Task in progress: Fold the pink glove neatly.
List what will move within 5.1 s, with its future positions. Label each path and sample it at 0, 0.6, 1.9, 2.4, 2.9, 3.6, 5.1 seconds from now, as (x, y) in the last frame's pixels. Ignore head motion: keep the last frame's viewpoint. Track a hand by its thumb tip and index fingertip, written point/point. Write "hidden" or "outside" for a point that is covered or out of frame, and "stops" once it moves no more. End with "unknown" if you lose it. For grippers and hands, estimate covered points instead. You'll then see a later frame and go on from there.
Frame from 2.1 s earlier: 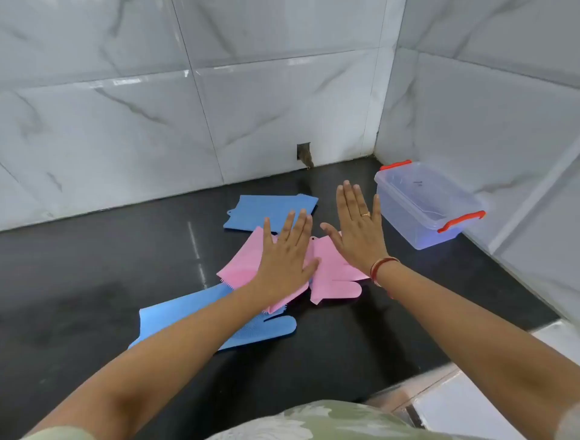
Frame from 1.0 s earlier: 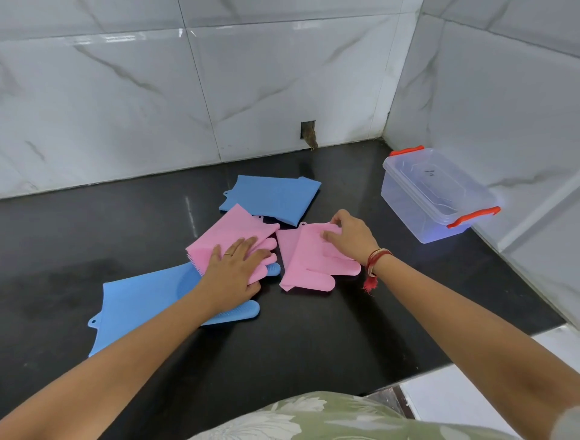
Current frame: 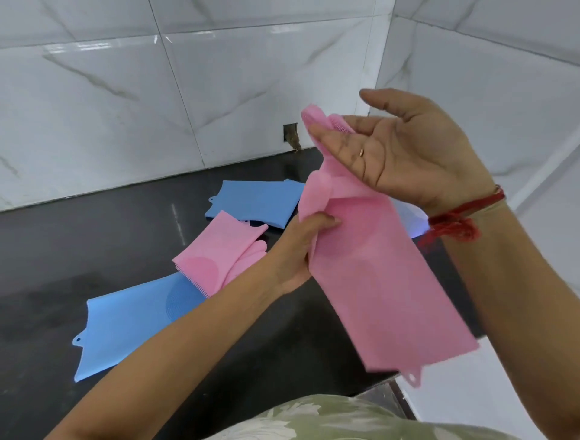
pink silicone glove: (376, 259) (335, 291) (346, 294) (343, 289) (337, 295) (316, 326) (316, 326)
pink silicone glove: (220, 252) (220, 252) (220, 252) (220, 252) (220, 252) (206, 244) hidden
left hand: (338, 227)/(346, 209) (313, 249)/(299, 257) (300, 232)/(298, 229) (306, 227)/(299, 234) (276, 230)/(269, 210) (232, 241)/(213, 249) unknown
right hand: (355, 102)/(317, 125) (329, 198)/(324, 199) (339, 218)/(339, 223) (333, 216)/(334, 220) (289, 248)/(289, 230) (273, 231)/(281, 207) unknown

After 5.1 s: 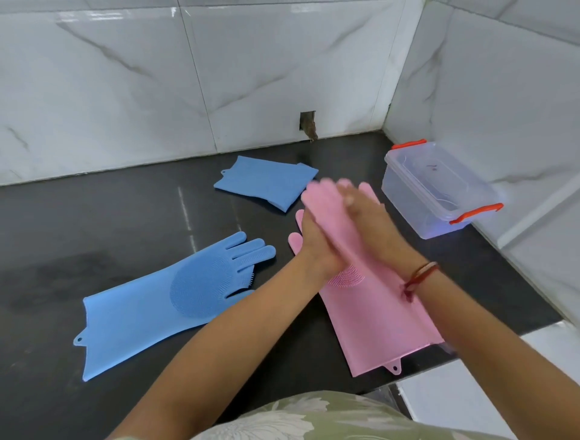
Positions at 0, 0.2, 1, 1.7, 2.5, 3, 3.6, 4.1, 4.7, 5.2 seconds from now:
pink silicone glove: (353, 313) (353, 313) (353, 313) (353, 313) (326, 323) (345, 296) (347, 291) (346, 289) (334, 255) (337, 255)
pink silicone glove: hidden (357, 295) (356, 292) (352, 297) (348, 287) (348, 287) (350, 287) (347, 286) (334, 253) (337, 253)

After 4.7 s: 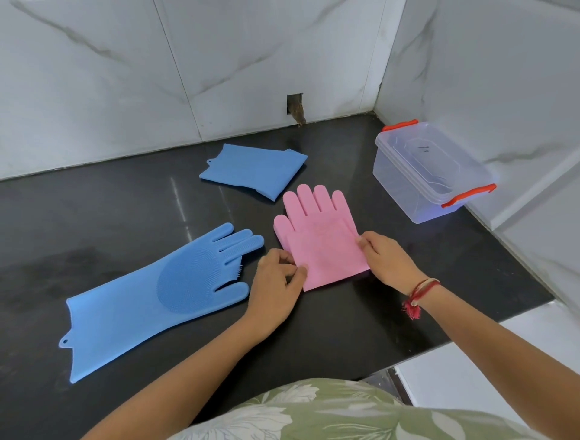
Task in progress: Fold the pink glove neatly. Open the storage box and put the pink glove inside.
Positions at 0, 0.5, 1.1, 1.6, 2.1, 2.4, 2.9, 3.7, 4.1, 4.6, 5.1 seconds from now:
pink silicone glove: (323, 245) (326, 242) (325, 243) (319, 223) (314, 209) (318, 223) (319, 224) (320, 223) (321, 204) stops
pink silicone glove: (323, 243) (326, 242) (326, 242) (320, 224) (314, 210) (318, 224) (319, 225) (320, 223) (321, 204) stops
left hand: (306, 266)/(301, 289) (306, 266)/(297, 256) (306, 290)/(311, 244) (292, 221)/(278, 244) (301, 209)/(283, 207) (301, 224)/(275, 226) (338, 257)/(318, 205) (347, 258)/(321, 205) (378, 245)/(359, 184) (439, 236)/(442, 177) (443, 241)/(443, 176)
right hand: (355, 236)/(360, 254) (353, 242)/(358, 210) (367, 239)/(342, 232) (356, 252)/(346, 226) (346, 210)/(349, 224) (345, 219)/(360, 243) (325, 223)/(322, 197) (325, 223)/(322, 200) (412, 197)/(399, 173) (480, 201)/(475, 189) (469, 238)/(478, 238)

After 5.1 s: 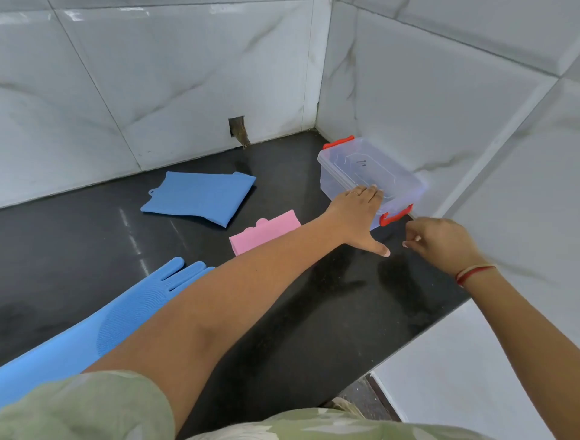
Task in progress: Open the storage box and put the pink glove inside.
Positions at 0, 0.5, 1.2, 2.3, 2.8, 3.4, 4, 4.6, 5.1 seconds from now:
pink silicone glove: (266, 232) (266, 232) (266, 232) (266, 232) (266, 232) (266, 232) (266, 232) (266, 232) (269, 252)
pink silicone glove: (266, 232) (266, 232) (266, 232) (266, 232) (266, 232) (266, 232) (266, 232) (266, 232) (269, 252)
clear plastic box lid: (370, 172) (370, 175) (365, 177) (376, 182) (373, 172) (443, 208) (416, 268) (416, 267) (405, 257)
clear storage box with red latches: (364, 188) (364, 188) (355, 186) (366, 194) (364, 190) (361, 184) (367, 186) (354, 181) (354, 181)
left hand: (389, 248)/(381, 187) (387, 249)/(380, 188) (391, 250)/(379, 188) (319, 158)/(325, 169) (327, 166)/(324, 165) (333, 146)/(324, 159) (326, 166)/(322, 162) (315, 160)/(305, 151) (249, 267)/(220, 243)
right hand: (411, 242)/(418, 241) (344, 141)/(340, 132) (334, 137)/(331, 138) (341, 150)/(331, 152) (347, 134)/(333, 135) (489, 201)/(479, 187) (479, 300)/(477, 313) (456, 324)/(443, 301) (294, 229)/(312, 225)

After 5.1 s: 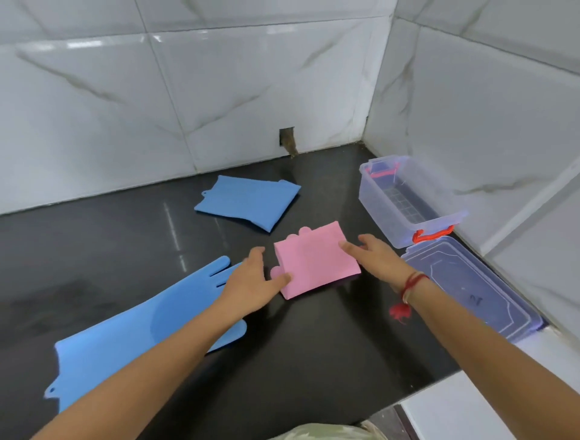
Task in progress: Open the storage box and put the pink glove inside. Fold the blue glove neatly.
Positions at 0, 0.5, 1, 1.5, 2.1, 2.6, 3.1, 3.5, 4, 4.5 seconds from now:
pink silicone glove: (314, 260) (316, 266) (351, 207) (420, 175) (402, 202) (396, 216) (389, 207) stops
pink silicone glove: (314, 260) (316, 266) (351, 207) (420, 175) (402, 202) (396, 216) (389, 207) stops
blue silicone glove: (249, 201) (249, 201) (249, 201) (249, 201) (249, 201) (249, 201) (249, 201) (249, 201) (248, 196) (270, 214)
left hand: (291, 273)/(264, 247) (303, 279)/(284, 251) (328, 199)/(323, 186) (399, 159)/(405, 160) (383, 173)/(388, 175) (393, 195)/(390, 193) (338, 216)/(332, 191) (272, 239)/(262, 214) (250, 219)/(255, 209) (270, 173)/(269, 191)
right hand: (338, 241)/(354, 238) (328, 259)/(324, 254) (364, 217)/(358, 197) (427, 187)/(426, 171) (400, 196)/(429, 198) (398, 216)/(398, 203) (354, 197)/(355, 181) (274, 241)/(268, 222) (271, 244)/(265, 220) (293, 208)/(325, 186)

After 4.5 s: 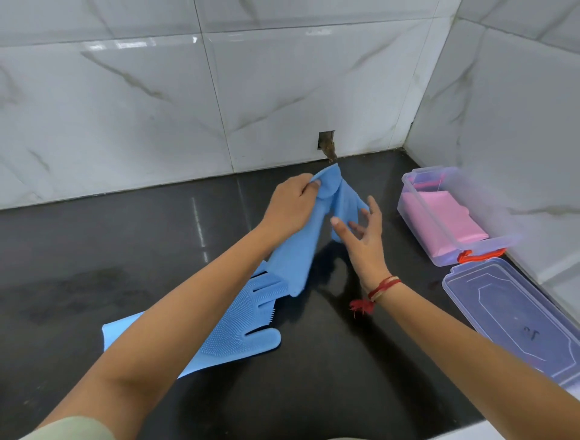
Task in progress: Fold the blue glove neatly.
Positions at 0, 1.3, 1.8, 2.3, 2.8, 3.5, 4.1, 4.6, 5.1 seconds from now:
blue silicone glove: (313, 222) (353, 306) (365, 314) (418, 368) stops
blue silicone glove: (217, 334) (217, 334) (217, 334) (194, 349) (185, 377) (358, 356) (366, 298) (358, 297) (369, 313)
left hand: (314, 180)/(312, 198) (335, 317)/(320, 337) (360, 300)/(347, 256) (254, 312)/(231, 271) (245, 321)/(253, 291) (342, 312)/(346, 301) (350, 269)/(349, 263) (334, 263)/(337, 258) (335, 308)/(332, 301)
right hand: (335, 217)/(369, 195) (348, 234)/(360, 219) (375, 282)/(375, 262) (315, 323)/(316, 309) (257, 310)/(262, 318) (355, 275)/(338, 268) (350, 246)/(344, 239) (346, 243)/(347, 240) (355, 249)/(364, 243)

